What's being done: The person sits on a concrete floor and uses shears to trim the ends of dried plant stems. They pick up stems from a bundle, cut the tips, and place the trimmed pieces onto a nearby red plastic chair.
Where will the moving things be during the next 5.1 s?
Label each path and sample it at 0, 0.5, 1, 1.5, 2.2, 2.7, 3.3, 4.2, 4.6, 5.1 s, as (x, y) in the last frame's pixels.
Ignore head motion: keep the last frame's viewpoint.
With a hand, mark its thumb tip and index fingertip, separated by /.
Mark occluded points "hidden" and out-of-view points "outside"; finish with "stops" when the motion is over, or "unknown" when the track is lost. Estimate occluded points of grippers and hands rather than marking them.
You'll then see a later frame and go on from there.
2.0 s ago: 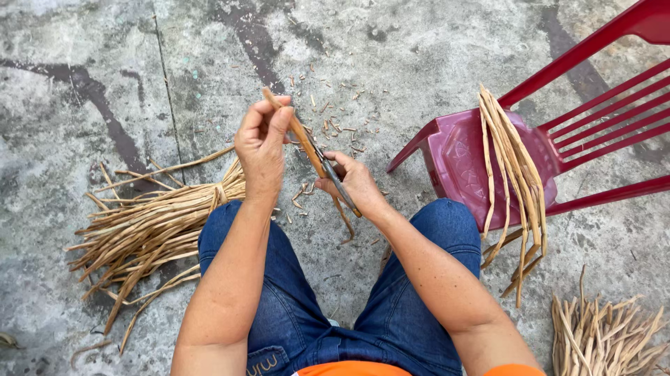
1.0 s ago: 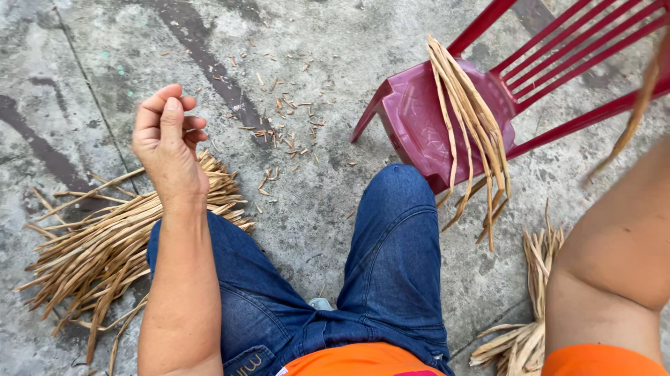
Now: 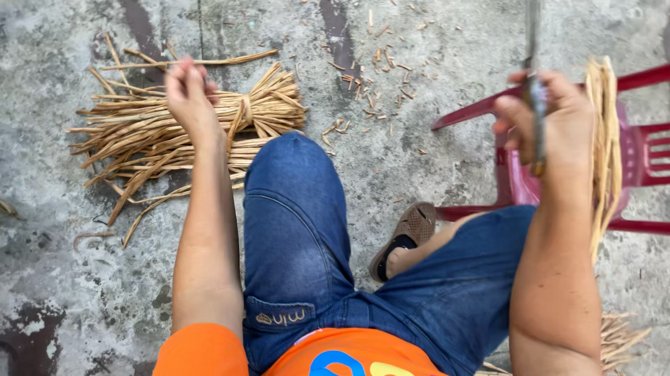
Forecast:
metal shears: (533, 84) (461, 106) (434, 99) (437, 90) (502, 73) (522, 68) (486, 76) (448, 81) stops
dried plant stem: hidden hidden hidden (228, 120) (403, 145) (439, 142) (424, 131) (421, 116) (431, 129) (429, 124)
left hand: (191, 62)/(189, 52) (243, 127)/(237, 132) (264, 165)/(262, 161) (246, 91)/(249, 87) (442, 98)/(447, 90) (456, 109)/(450, 110) (435, 69)/(438, 62) (425, 59)/(421, 55) (427, 60)/(423, 52) (420, 56)/(417, 59)
right hand: (507, 104)/(519, 84) (442, 121)/(457, 97) (421, 122)/(437, 97) (422, 106)/(437, 82) (464, 93)/(486, 58) (479, 88)/(504, 57) (455, 92)/(484, 57) (417, 123)/(458, 72) stops

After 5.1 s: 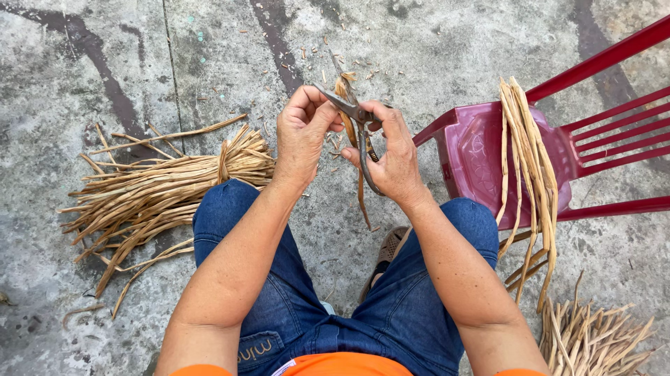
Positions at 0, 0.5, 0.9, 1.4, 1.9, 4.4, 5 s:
metal shears: (358, 115) (356, 116) (354, 115) (357, 120) (343, 138) (611, 129) (482, 112)
dried plant stem: (356, 151) (356, 147) (357, 152) (341, 129) (305, 118) (593, 107) hidden
left hand: (334, 101)/(332, 103) (334, 104)/(332, 108) (332, 102)/(333, 104) (325, 96)/(323, 97) (247, 70)/(244, 69) unknown
right hand: (340, 153)/(363, 105) (339, 152)/(363, 105) (335, 155)/(363, 105) (342, 147)/(355, 112) (333, 160)/(341, 125) (602, 151)/(621, 132) (464, 127)/(482, 92)

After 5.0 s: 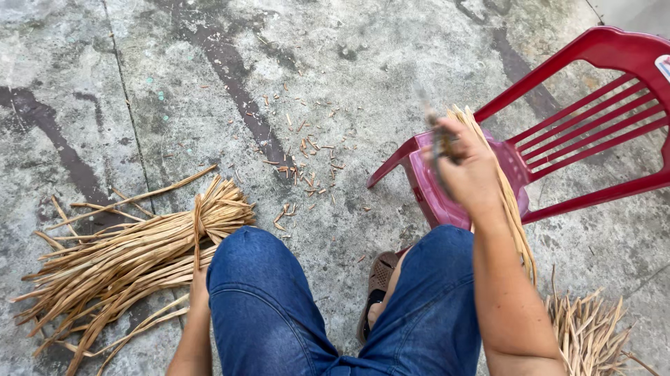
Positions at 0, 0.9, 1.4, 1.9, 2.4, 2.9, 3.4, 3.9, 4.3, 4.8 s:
metal shears: (442, 141) (346, 158) (353, 149) (382, 133) (384, 137) (386, 137) (382, 141) (364, 148) (340, 159) (339, 157)
dried plant stem: hidden hidden (210, 189) (325, 192) (351, 199) (340, 194) (346, 209) (334, 201) stops
left hand: (220, 249)/(220, 252) (225, 271)/(220, 265) (220, 181)/(225, 174) (334, 163)/(337, 154) (356, 171)/(355, 168) (338, 161)/(339, 147) (354, 176)/(348, 168) (328, 154)/(330, 144) (321, 150)/(316, 141) (325, 155)/(321, 142)
right hand: (429, 156)/(438, 124) (343, 183)/(347, 153) (338, 166)/(342, 146) (363, 154)/(367, 131) (361, 160)/(372, 133) (362, 159)/(373, 131) (357, 164)/(372, 133) (340, 179)/(359, 138) (326, 193)/(346, 150) (324, 190)/(345, 147)

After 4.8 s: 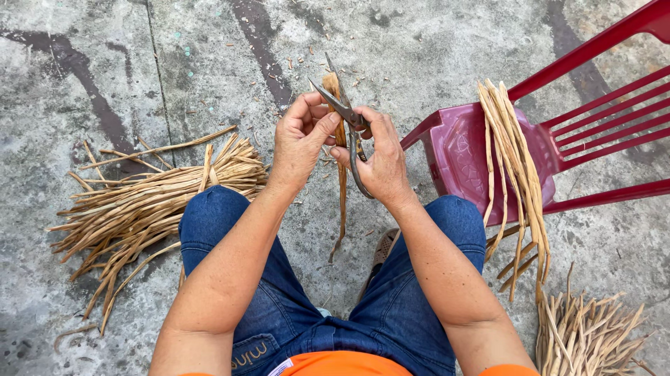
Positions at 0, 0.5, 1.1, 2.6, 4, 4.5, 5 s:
metal shears: (350, 118) (349, 117) (366, 114) (348, 124) (328, 155) (450, 92) outside
dried plant stem: (342, 167) (349, 171) (330, 165) (341, 172) (297, 131) (381, 57) outside
left hand: (335, 114)/(333, 101) (335, 115)/(333, 103) (332, 115)/(330, 99) (332, 115)/(328, 112) (247, 79)/(237, 62) (199, 78)/(187, 55) (234, 82)/(222, 62)
right hand: (330, 152)/(356, 108) (331, 152)/(356, 112) (339, 145)/(366, 109) (326, 159)/(351, 118) (318, 172)/(322, 144) (428, 100)/(443, 74) (648, 116)/(658, 97)

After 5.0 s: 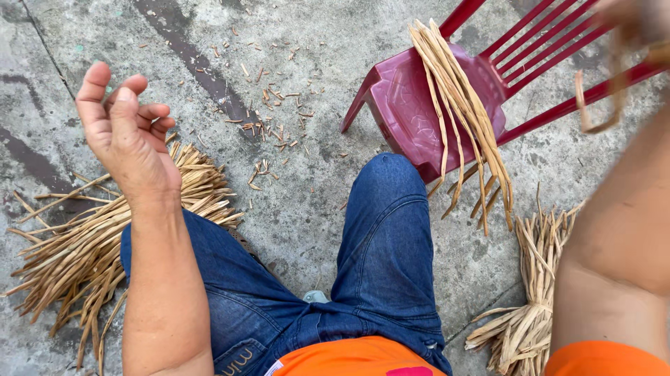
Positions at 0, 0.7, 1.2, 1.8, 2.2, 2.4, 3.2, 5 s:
metal shears: (644, 26) (487, 71) (284, 157) (271, 164) (265, 165) (265, 160) (290, 78) (310, 74)
dried plant stem: (619, 73) (470, 103) hidden hidden hidden hidden hidden hidden
dried plant stem: hidden hidden hidden hidden (155, 278) (152, 259) (241, 160) (288, 149)
left hand: (123, 92)/(102, 71) outside (191, 241)/(179, 240) (184, 229)/(172, 231) (188, 234)/(180, 234) (173, 226)/(170, 230) (238, 178)/(235, 167) outside
right hand: (571, 22)/outside (478, 89)/(492, 68) (293, 167)/(286, 146) (284, 177)/(271, 155) (284, 178)/(267, 158) (273, 178)/(265, 152) (269, 116)/(272, 82) (288, 107)/(292, 78)

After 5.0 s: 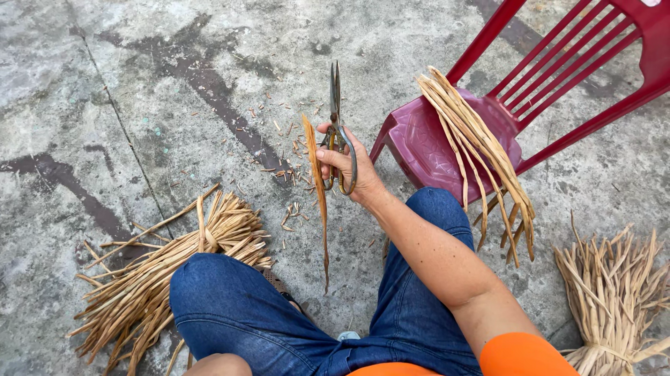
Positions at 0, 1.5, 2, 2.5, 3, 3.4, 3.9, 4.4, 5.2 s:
metal shears: (336, 125) (309, 151) (306, 151) (306, 154) stops
dried plant stem: (319, 188) (315, 193) (316, 189) (317, 192) (318, 193) (316, 195) (316, 196) (319, 196) (307, 201)
left hand: outside/(312, 359) (290, 147)/(288, 142) (287, 150)/(287, 148) (287, 151)/(288, 157) (287, 152)/(288, 155) (285, 152)/(285, 155) (285, 152)/(287, 153) (289, 155)/(290, 158) (282, 157)/(283, 160)
right hand: (319, 153)/(321, 129) (300, 186)/(311, 141) (298, 186)/(309, 142) (296, 191)/(307, 144) (297, 192)/(309, 150) (300, 187)/(308, 156) (297, 194)/(308, 147) (295, 195)/(307, 148) (298, 189)/(309, 154)

